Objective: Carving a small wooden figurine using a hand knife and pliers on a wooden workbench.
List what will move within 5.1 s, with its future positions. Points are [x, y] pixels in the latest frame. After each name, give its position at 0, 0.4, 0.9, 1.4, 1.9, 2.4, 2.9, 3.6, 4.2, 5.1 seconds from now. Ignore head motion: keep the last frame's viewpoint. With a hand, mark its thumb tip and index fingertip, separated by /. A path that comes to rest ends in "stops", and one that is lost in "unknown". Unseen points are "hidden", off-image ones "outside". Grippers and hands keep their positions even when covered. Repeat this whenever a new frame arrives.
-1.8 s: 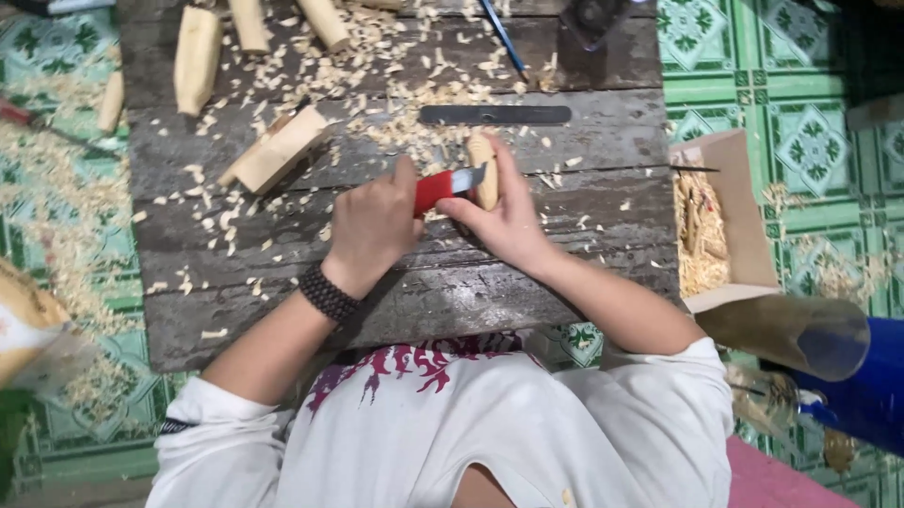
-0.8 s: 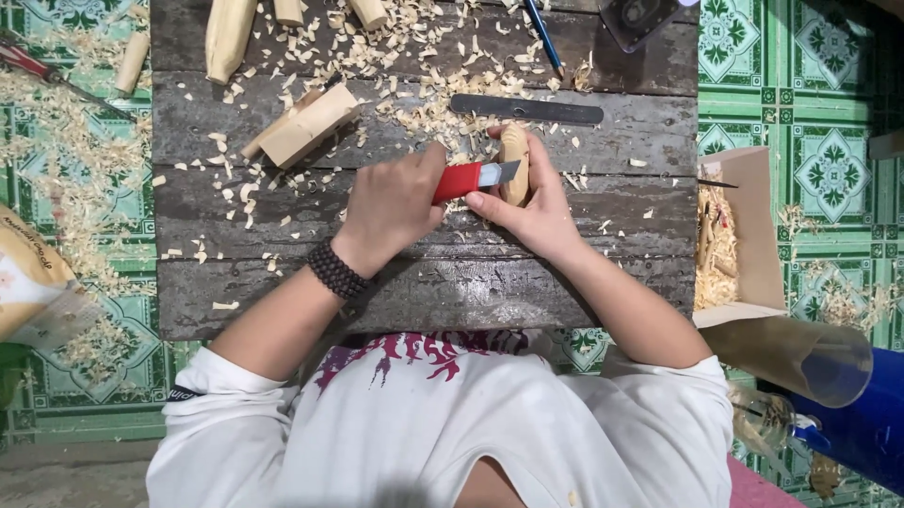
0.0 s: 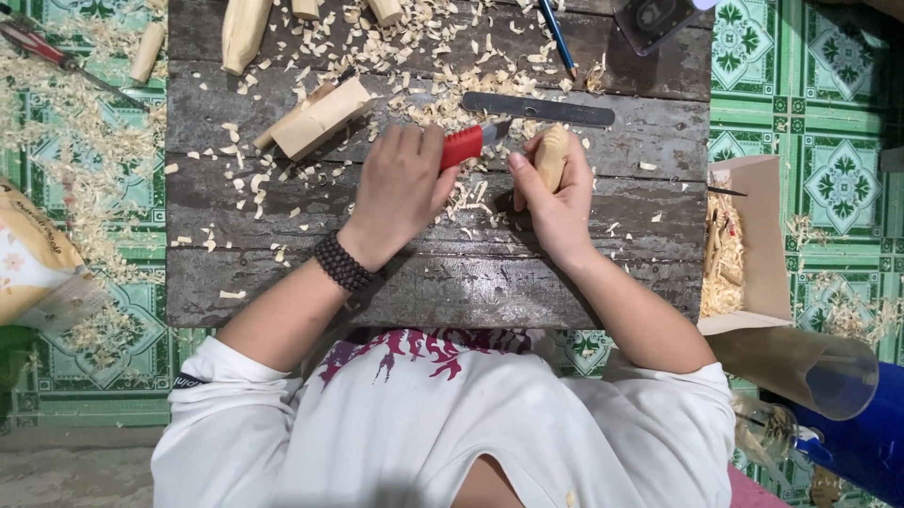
red utility knife: [455, 148] [447, 168] stops
small rounded wooden figurine blank: [549, 159] [541, 159] [538, 161] [537, 164] [535, 166] [533, 168] stops
left hand: [451, 168]/[435, 139] [521, 395]/[557, 400] [541, 461]/[546, 496] [462, 490]/outside outside outside [464, 471]/[460, 497] outside [469, 475]/[477, 493] outside
right hand: [516, 156]/[528, 150] [509, 160]/[522, 152] [505, 165]/[519, 158] [505, 169]/[517, 159] [502, 173]/[515, 161] [499, 175]/[511, 164] [496, 179]/[509, 164] [498, 179]/[509, 166] [495, 172]/[508, 161] [498, 182]/[507, 165]

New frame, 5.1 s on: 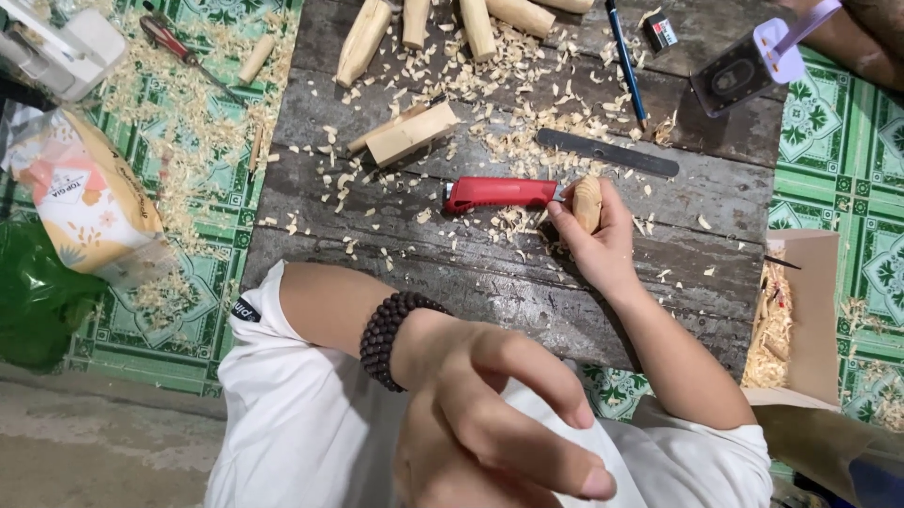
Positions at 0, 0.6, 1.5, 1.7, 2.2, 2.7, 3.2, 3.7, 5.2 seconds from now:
left hand: [524, 500]/outside [557, 493]/outside [497, 506]/[493, 502] [492, 500]/outside outside outside outside outside [505, 152]/[539, 97]

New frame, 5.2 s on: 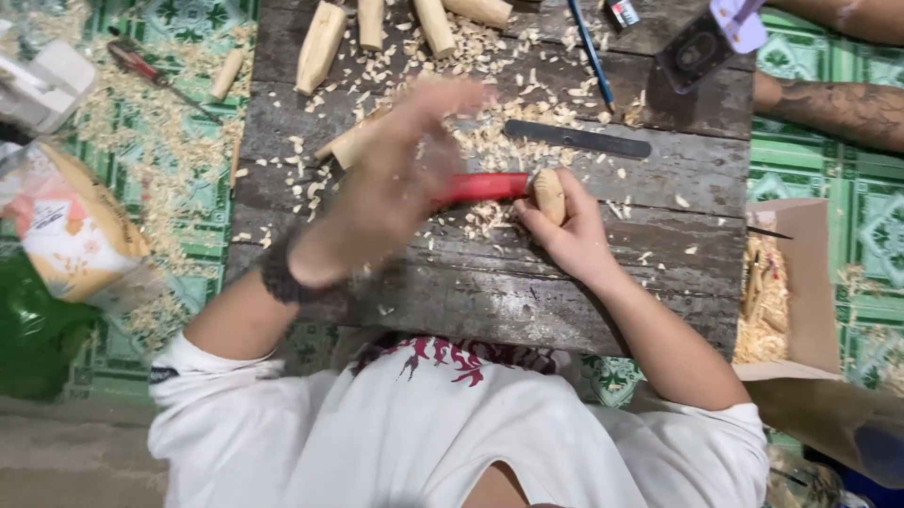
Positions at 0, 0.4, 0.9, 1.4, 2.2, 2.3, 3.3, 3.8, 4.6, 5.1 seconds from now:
red utility knife: [480, 188] [480, 188] [480, 188] [489, 193] [484, 188] [489, 182] [544, 198] [551, 204] [547, 193] [572, 179]
small rounded wooden figurine blank: [549, 198] [536, 206] [557, 191] [612, 250] [862, 392] [713, 156] [608, 174] [614, 182] [623, 178] [652, 196]
left hand: [458, 151]/[485, 93] [253, 54]/[247, 101] [282, 63]/[283, 69] [487, 184]/[485, 154] [484, 201]/[484, 171] [481, 192]/[491, 156] [517, 214]/[509, 190] [497, 182]/[504, 168] [490, 196]/[503, 195] [518, 210]/[513, 205]
right hand: [523, 210]/[528, 194] [508, 216]/[518, 202] [522, 198]/[536, 184] [545, 272]/[565, 253] [646, 307]/[695, 320] [656, 165]/[677, 150] [569, 212]/[579, 174] [572, 221]/[583, 185] [580, 201]/[591, 173] [600, 189]/[624, 173]

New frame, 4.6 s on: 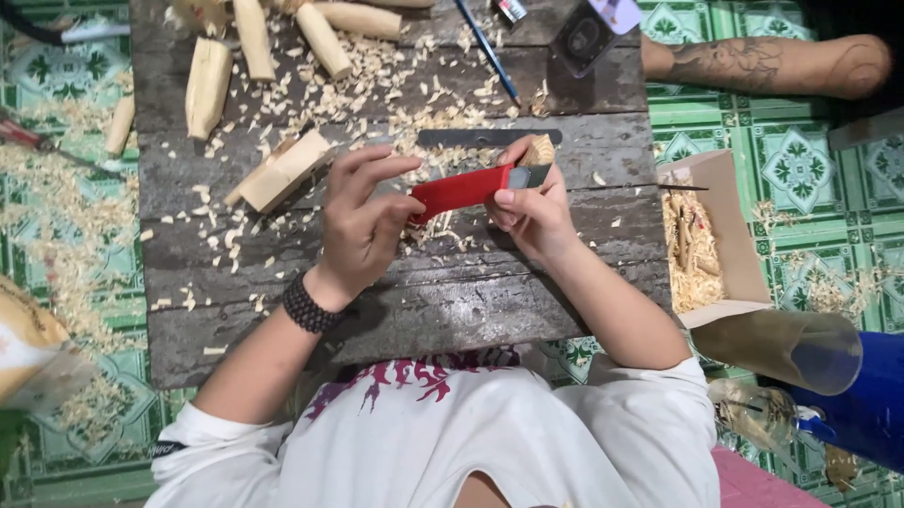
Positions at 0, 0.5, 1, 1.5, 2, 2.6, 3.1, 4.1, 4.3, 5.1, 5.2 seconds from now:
red utility knife: [475, 188] [498, 170] [496, 176] [490, 181] [470, 196] [428, 214] [432, 223] [429, 216] [428, 212] [419, 209] [417, 209]
small rounded wooden figurine blank: [534, 161] [563, 173] [559, 187] [553, 187] [541, 177] [474, 185] [466, 194] [471, 184] stops
left hand: [406, 205]/[423, 200] [443, 210]/[437, 207] [201, 131]/[194, 136] [105, 169]/[122, 200] [442, 253]/[429, 173] [418, 223]/[422, 184] [412, 237]/[414, 203] [408, 227]/[404, 198] stops
right hand: [499, 191]/[505, 162] [514, 175]/[534, 156] [510, 194]/[531, 169] [505, 194]/[522, 168] [500, 205]/[510, 171] [443, 227]/[448, 176] [426, 242]/[440, 184] [434, 201]/[450, 183] stops

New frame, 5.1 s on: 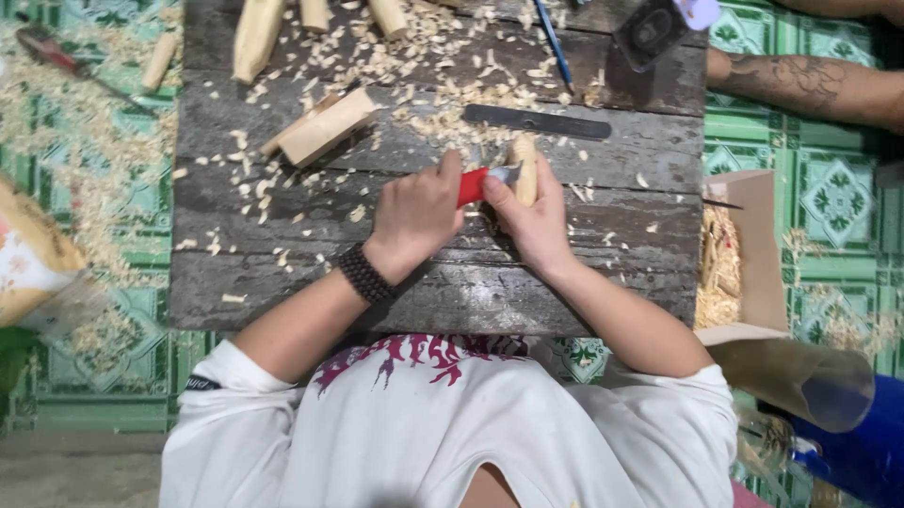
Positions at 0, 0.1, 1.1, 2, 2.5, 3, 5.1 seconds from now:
red utility knife: [465, 188] [463, 187] [451, 185] [445, 183] [460, 201] [497, 192] [489, 189]
small rounded wooden figurine blank: [524, 171] [527, 171] [527, 179] [512, 207] [515, 198] [536, 184] [544, 169]
left hand: [452, 204]/[448, 174] [453, 209]/[448, 173] [451, 197]/[446, 173] [444, 196]/[442, 176] [449, 217]/[462, 177] [487, 214]/[518, 167] unknown
right hand: [483, 175]/[502, 164] [484, 176]/[505, 161] [520, 164]/[506, 161] [521, 171]/[490, 173] [467, 231]/[492, 174] [490, 192]/[510, 182] [505, 179]/[525, 168]

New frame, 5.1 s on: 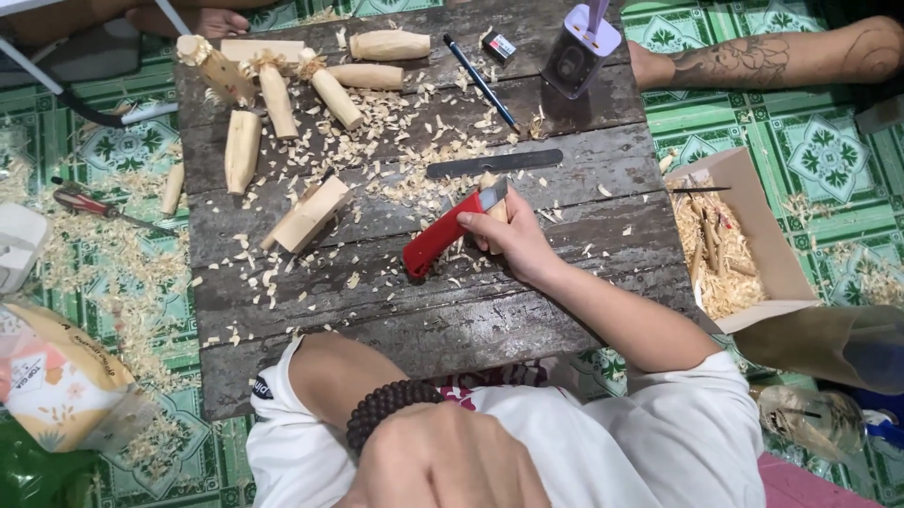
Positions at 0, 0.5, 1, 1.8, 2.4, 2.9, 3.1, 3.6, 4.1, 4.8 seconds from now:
small rounded wooden figurine blank: [493, 202] [494, 206] [493, 210] [491, 204] [491, 205] [491, 202] [491, 202] [492, 202] [482, 211] [475, 214]
right hand: [460, 218]/[477, 205] [463, 219]/[478, 204] [462, 220]/[475, 206] [464, 218]/[477, 203] [463, 220]/[470, 198] [463, 220]/[470, 198] [463, 219]/[470, 196] [460, 218]/[471, 198] [441, 240]/[453, 205] [436, 249]/[446, 197]

